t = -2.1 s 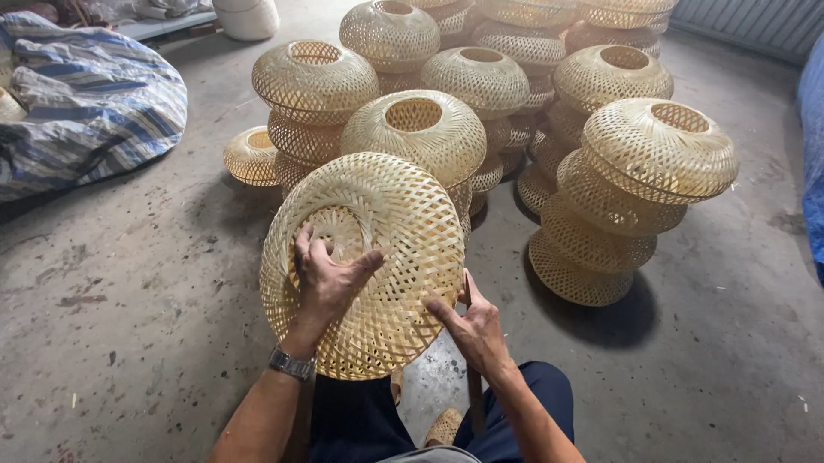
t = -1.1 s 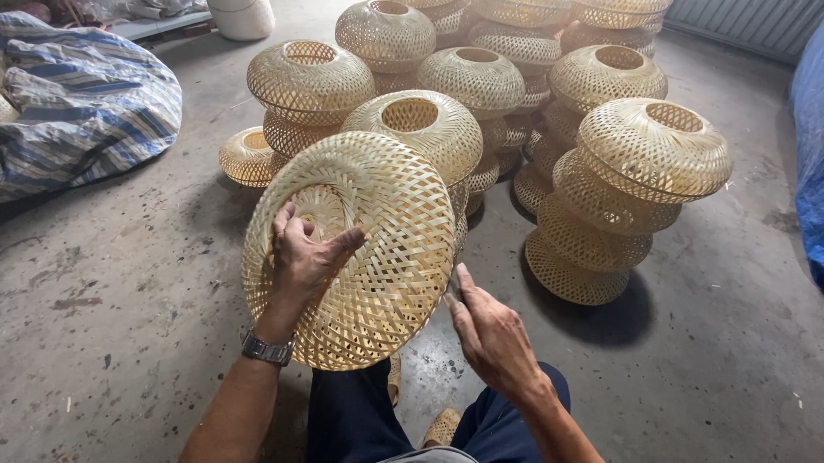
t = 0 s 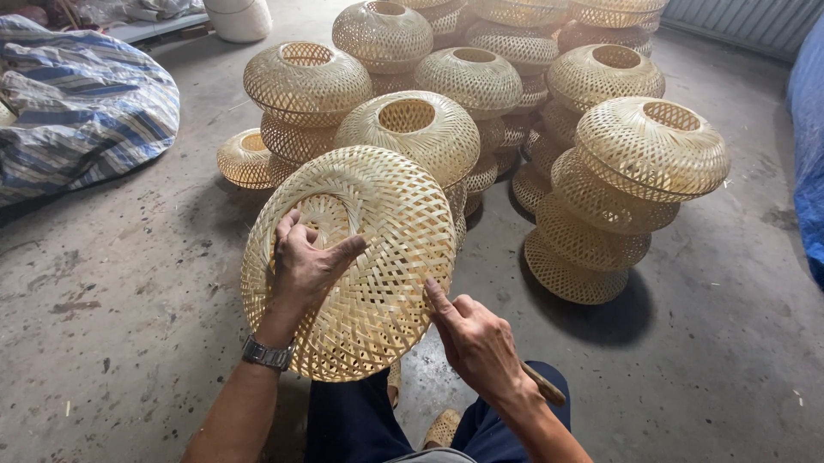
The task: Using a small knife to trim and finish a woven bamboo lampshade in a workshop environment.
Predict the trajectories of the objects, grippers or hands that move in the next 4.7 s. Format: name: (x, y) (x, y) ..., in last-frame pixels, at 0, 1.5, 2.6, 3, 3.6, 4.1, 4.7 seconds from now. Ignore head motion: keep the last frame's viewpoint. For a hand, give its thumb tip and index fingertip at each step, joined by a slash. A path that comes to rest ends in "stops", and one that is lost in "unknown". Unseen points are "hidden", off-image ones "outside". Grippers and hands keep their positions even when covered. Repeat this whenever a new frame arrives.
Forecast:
woven bamboo lampshade: (349, 262) (341, 239) (372, 257) (370, 262) (378, 229) (368, 242) (383, 261)
small knife with wooden handle: (525, 370) (430, 296) hidden hidden (491, 356) (485, 386) (492, 373)
left hand: (363, 247)/(309, 236) (376, 243)/(318, 236) (375, 249)/(322, 238) (374, 267)/(353, 240) (386, 243)/(352, 239) (400, 267)/(352, 243) (431, 299)/(374, 262)
right hand: (432, 318)/(429, 279) (423, 309)/(429, 260) (449, 301)/(464, 272) (425, 313)/(445, 287) (472, 289)/(463, 272) (466, 315)/(458, 311) (474, 309)/(471, 292)

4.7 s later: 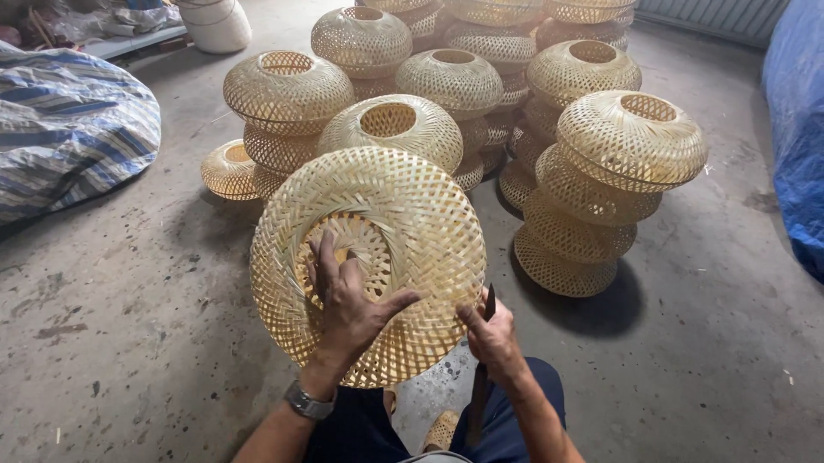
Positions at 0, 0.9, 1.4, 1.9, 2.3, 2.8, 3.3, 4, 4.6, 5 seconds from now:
woven bamboo lampshade: (368, 265) (483, 296) (531, 284) (469, 285) (447, 268) (438, 266) (437, 263) (434, 274) (432, 268) (433, 277)
small knife with wooden handle: (482, 369) (538, 439) (580, 433) (613, 339) (554, 317) (625, 416) (594, 374) (558, 325) (534, 305) hidden
left hand: (418, 299)/(360, 266) (505, 347)/(469, 300) (507, 335)/(482, 279) (489, 303)/(440, 280) (482, 305)/(435, 286) (480, 307)/(433, 286) (476, 306)/(430, 290) (478, 334)/(434, 307) stops
right hand: (460, 307)/(458, 291) (544, 404)/(525, 406) (595, 405)/(572, 408) (611, 345)/(612, 324) (538, 318)/(556, 267) (526, 311)/(530, 268) (525, 321)/(527, 291) (550, 336)/(556, 296) (524, 309)/(541, 265) (531, 303)/(534, 275)

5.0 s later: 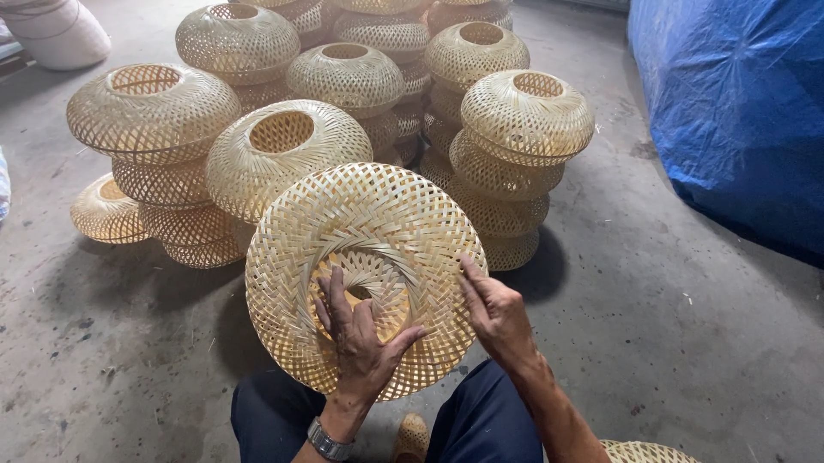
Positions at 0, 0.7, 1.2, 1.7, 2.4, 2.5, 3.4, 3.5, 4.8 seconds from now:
woven bamboo lampshade: (366, 280) (368, 281) (365, 284) (361, 284) (397, 271) (396, 273) (384, 273) (388, 284) (375, 283)
small knife with wooden handle: hidden hidden (457, 282) (487, 318) (530, 369) (521, 380) (523, 349) (510, 360) hidden
left hand: (423, 330)/(378, 314) (429, 331)/(385, 316) (433, 337)/(386, 315) (432, 341)/(388, 318) (426, 353)/(383, 320) (427, 317)/(379, 295) (401, 322)/(366, 290) (410, 296)/(357, 280) (422, 334)/(370, 293)
right hand: (463, 286)/(461, 259) (466, 283)/(468, 245) (449, 291)/(459, 245) (440, 288)/(440, 246) (534, 279)/(501, 296) (520, 297)/(492, 302) (507, 277)/(509, 254) (483, 288)/(476, 265) (500, 244)/(492, 218)

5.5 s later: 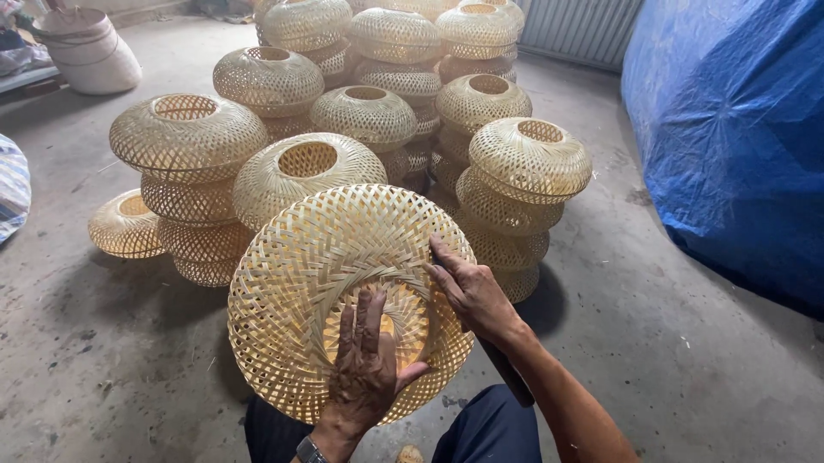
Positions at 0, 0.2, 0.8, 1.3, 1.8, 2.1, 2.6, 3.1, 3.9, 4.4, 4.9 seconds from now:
woven bamboo lampshade: (352, 305) (354, 312) (347, 315) (352, 328) (367, 332) (380, 343) (383, 359) (382, 376) (352, 328) (355, 331) (382, 290)
small knife with wooden handle: (491, 347) (497, 338) (488, 361) (479, 365) (511, 365) (538, 351) (530, 397) (530, 428) (574, 364) (576, 359) (548, 377)
left hand: (427, 369)/(383, 348) (422, 377)/(377, 353) (419, 382)/(376, 358) (421, 392)/(375, 367) (420, 407)/(373, 370) (407, 421)/(371, 353) (412, 375)/(372, 337) (405, 349)/(365, 327) (395, 331)/(342, 303) (398, 333)/(342, 297) (361, 289)/(340, 275)
right hand: (433, 270)/(436, 238) (457, 251)/(457, 225) (423, 294)/(424, 248) (407, 289)/(406, 259) (457, 276)/(458, 244) (514, 264)/(515, 250) (495, 310)/(502, 342) (493, 337)/(496, 371) (475, 364)/(463, 303) (471, 360)/(440, 319) (533, 308)/(525, 268)

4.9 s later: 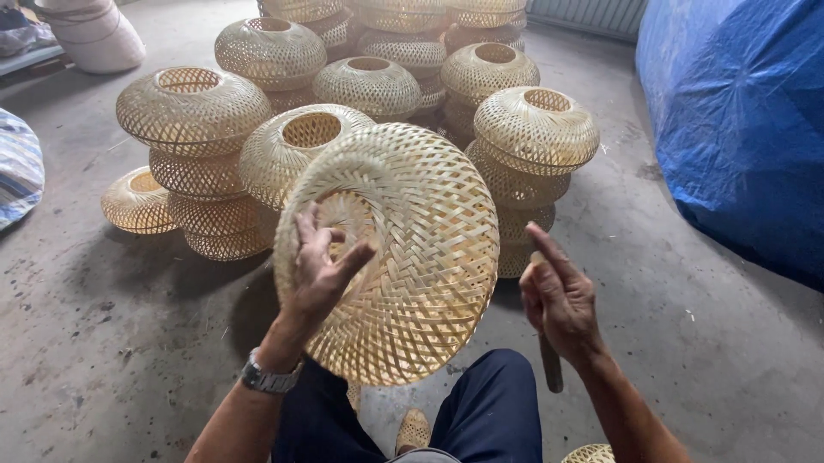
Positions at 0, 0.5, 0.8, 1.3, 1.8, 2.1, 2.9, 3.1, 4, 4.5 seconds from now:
woven bamboo lampshade: (386, 253) (408, 243) (408, 252) (411, 274) (411, 235) (405, 250) (394, 265) (406, 275) (392, 268) (380, 291)
small knife with wooden handle: (547, 337) (534, 340) (523, 339) (510, 302) (548, 318) (519, 357) (509, 395) (519, 391) (447, 308) hidden
left hand: (366, 250)/(345, 240) (407, 262)/(365, 246) (396, 250)/(344, 233) (393, 264)/(357, 253) (384, 260)/(362, 247) (418, 268)/(376, 257) (425, 284)/(385, 281) (415, 276)/(387, 275) (425, 288)/(395, 274) (400, 289)/(375, 286)
right hand: (535, 270)/(528, 232) (514, 282)/(512, 247) (480, 300)/(509, 254) (471, 319)/(469, 273) (534, 289)/(528, 266) (505, 300)/(492, 293) (536, 345)/(502, 336) (539, 335)/(513, 323) (438, 314)/(451, 271) (500, 280)/(491, 252)

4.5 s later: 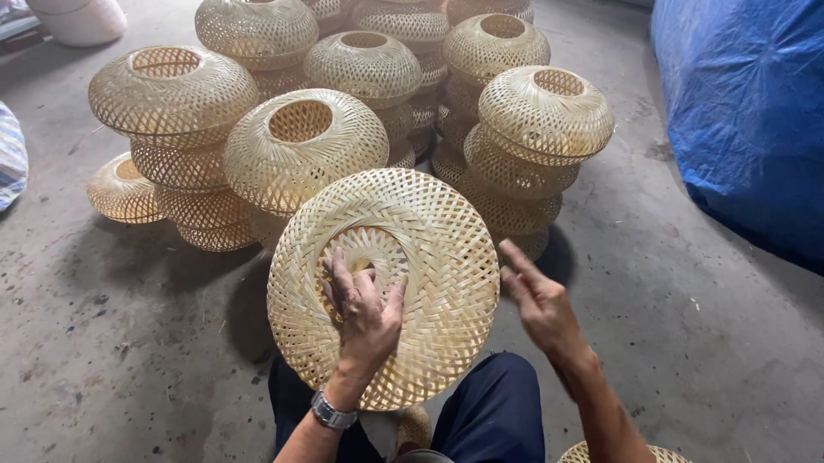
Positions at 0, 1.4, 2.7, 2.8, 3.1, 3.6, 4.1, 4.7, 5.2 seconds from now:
woven bamboo lampshade: (382, 288) (393, 347) (388, 288) (390, 290) (410, 288) (392, 300) (362, 297) (373, 299) (396, 306)
small knife with wooden handle: hidden (515, 318) (502, 400) (499, 402) (493, 409) (511, 372) (513, 360) (458, 314) (390, 258)
left hand: (403, 286)/(377, 283) (407, 382)/(382, 329) (407, 312)/(365, 300) (407, 314)/(366, 297) (382, 303)/(368, 300) (327, 304)/(358, 292) (305, 328)/(339, 312) (292, 341)/(329, 322) (318, 302)/(357, 288)
right hand: (510, 280)/(501, 250) (425, 338)/(402, 326) (496, 356)/(481, 354) (496, 359)/(482, 352) (481, 365)/(473, 375) (499, 326)/(483, 327) (488, 321)/(487, 306) (486, 287)/(475, 258) (387, 268)/(360, 214)

